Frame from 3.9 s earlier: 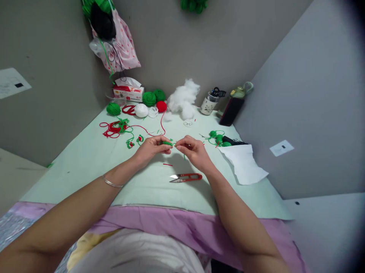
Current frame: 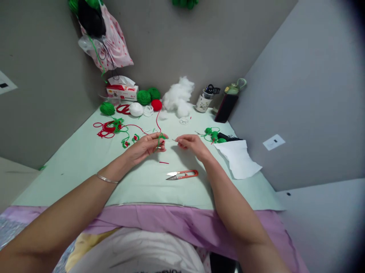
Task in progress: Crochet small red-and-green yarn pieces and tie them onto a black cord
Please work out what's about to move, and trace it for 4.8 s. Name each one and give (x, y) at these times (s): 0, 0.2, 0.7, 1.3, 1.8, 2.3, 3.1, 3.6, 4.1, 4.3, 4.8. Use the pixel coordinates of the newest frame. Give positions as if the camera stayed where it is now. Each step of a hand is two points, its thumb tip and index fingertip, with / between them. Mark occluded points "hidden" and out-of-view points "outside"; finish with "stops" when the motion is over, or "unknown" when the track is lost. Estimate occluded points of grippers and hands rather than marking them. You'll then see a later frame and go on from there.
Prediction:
small green-and-red crochet piece: (161, 139) (162, 138) (165, 140) (159, 136) (163, 140) (165, 141) (166, 145) (159, 138) (164, 139) (164, 139) (165, 147)
red thread snips: (182, 174) (182, 174) (182, 174) (173, 176) (182, 149) (176, 144) (177, 145) (176, 168) (184, 164) stops
short green yarn strand: hidden hidden hidden hidden hidden hidden hidden (160, 146) (169, 151) (177, 142) (174, 145)
thin metal needle: (173, 140) (173, 142) (174, 146) (175, 152) stops
left hand: (163, 140)/(164, 139) (164, 140)/(162, 139) (165, 141)/(162, 140) (161, 137)/(159, 136) (166, 142)/(165, 142) (166, 142)/(166, 143) (169, 146)/(169, 148) (162, 138)/(160, 137) (165, 140)/(164, 140) (163, 139)/(162, 138) (168, 144)/(166, 143)
right hand: (180, 139)/(180, 139) (174, 140)/(171, 142) (170, 143)/(169, 148) (177, 180)/(173, 178) (177, 140)/(172, 143) (171, 144)/(167, 141) (171, 146)/(168, 149) (177, 167)/(178, 167) (170, 145)/(170, 149) (178, 137)/(178, 141) (175, 139)/(175, 142)

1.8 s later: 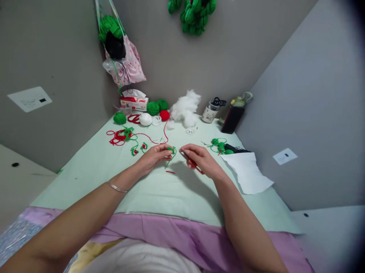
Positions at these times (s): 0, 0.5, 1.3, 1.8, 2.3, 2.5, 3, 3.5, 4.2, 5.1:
small green-and-red crochet piece: (171, 150) (173, 151) (174, 155) (168, 148) (172, 149) (172, 149) (173, 157) (176, 160) (172, 153) (178, 156)
red thread snips: (190, 160) (184, 154) (185, 156) (184, 179) (192, 175) stops
short green yarn strand: hidden hidden hidden (168, 155) (177, 161) (184, 152) (182, 155) (180, 157) (194, 150) hidden
left hand: (174, 152)/(173, 151) (174, 152)/(174, 153) (177, 156)/(177, 157) (170, 148)/(169, 147) (173, 150)/(172, 150) (172, 149)/(170, 147) (176, 154)/(173, 153) (178, 160)/(176, 161) (177, 156)/(175, 151) (178, 157)/(173, 155)
right hand: (185, 150)/(180, 153) (179, 154)/(174, 151) (178, 156)/(176, 158) (184, 177)/(185, 178) (178, 154)/(178, 159) (186, 147)/(186, 151) (183, 149)/(183, 152) (178, 153)/(179, 157) (197, 139)/(197, 143) (179, 153)/(180, 157)

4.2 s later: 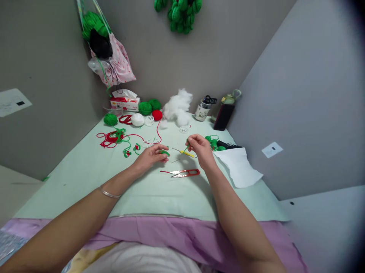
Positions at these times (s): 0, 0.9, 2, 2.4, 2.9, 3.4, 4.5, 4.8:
bundle of black cord: (230, 146) (230, 146) (230, 146) (230, 146) (236, 148) (244, 124) (180, 154) (203, 146)
short green yarn strand: (186, 148) hidden (202, 131) hidden hidden hidden hidden hidden
left hand: (169, 155)/(168, 150) (170, 156)/(166, 154) (159, 154)/(158, 153) (159, 155)/(159, 152) (159, 152)/(159, 148) (155, 144)/(156, 140) (165, 147)/(164, 148) (131, 125)/(129, 127)
right hand: (188, 137)/(189, 141) (172, 152)/(173, 156) (205, 129)/(205, 131) (231, 135)/(231, 134) (238, 148)/(236, 147) (243, 120)/(241, 115) (177, 146)/(178, 144) (199, 138)/(201, 136)

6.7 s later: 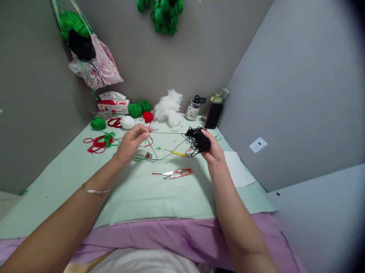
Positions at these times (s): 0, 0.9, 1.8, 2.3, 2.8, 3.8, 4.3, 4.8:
bundle of black cord: (198, 141) (195, 141) (189, 150) (190, 149) (190, 148) (184, 152) (197, 145) (196, 148)
left hand: (151, 134)/(148, 135) (143, 129)/(140, 129) (154, 122)/(154, 127) (130, 116)/(130, 120) (175, 147)/(171, 142) (142, 125)/(136, 126) unknown
right hand: (201, 129)/(202, 129) (197, 130)/(198, 125) (183, 141)/(179, 143) (184, 139)/(181, 141) (188, 135)/(185, 136) (177, 144)/(177, 145) (194, 137)/(193, 138) (192, 137)/(193, 141)

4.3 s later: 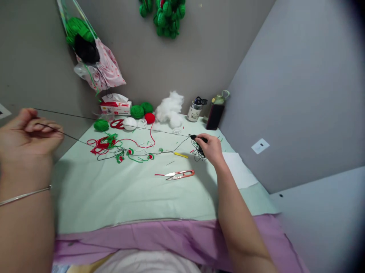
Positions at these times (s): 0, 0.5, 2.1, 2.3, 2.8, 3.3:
right hand: (196, 138)/(195, 139) (194, 138)/(195, 142) (206, 130)/(209, 137) (202, 130)/(205, 138) stops

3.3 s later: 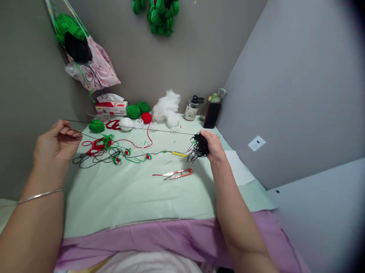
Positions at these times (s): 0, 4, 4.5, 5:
red thread snips: (179, 174) (190, 132) (237, 131) (235, 128)
bundle of black cord: (200, 146) (227, 153) stops
left hand: (67, 124)/(63, 123) (51, 99)/(57, 97) unknown
right hand: (199, 130)/(204, 137) (180, 135)/(182, 138) (233, 132)/(232, 135) (229, 130)/(229, 132)

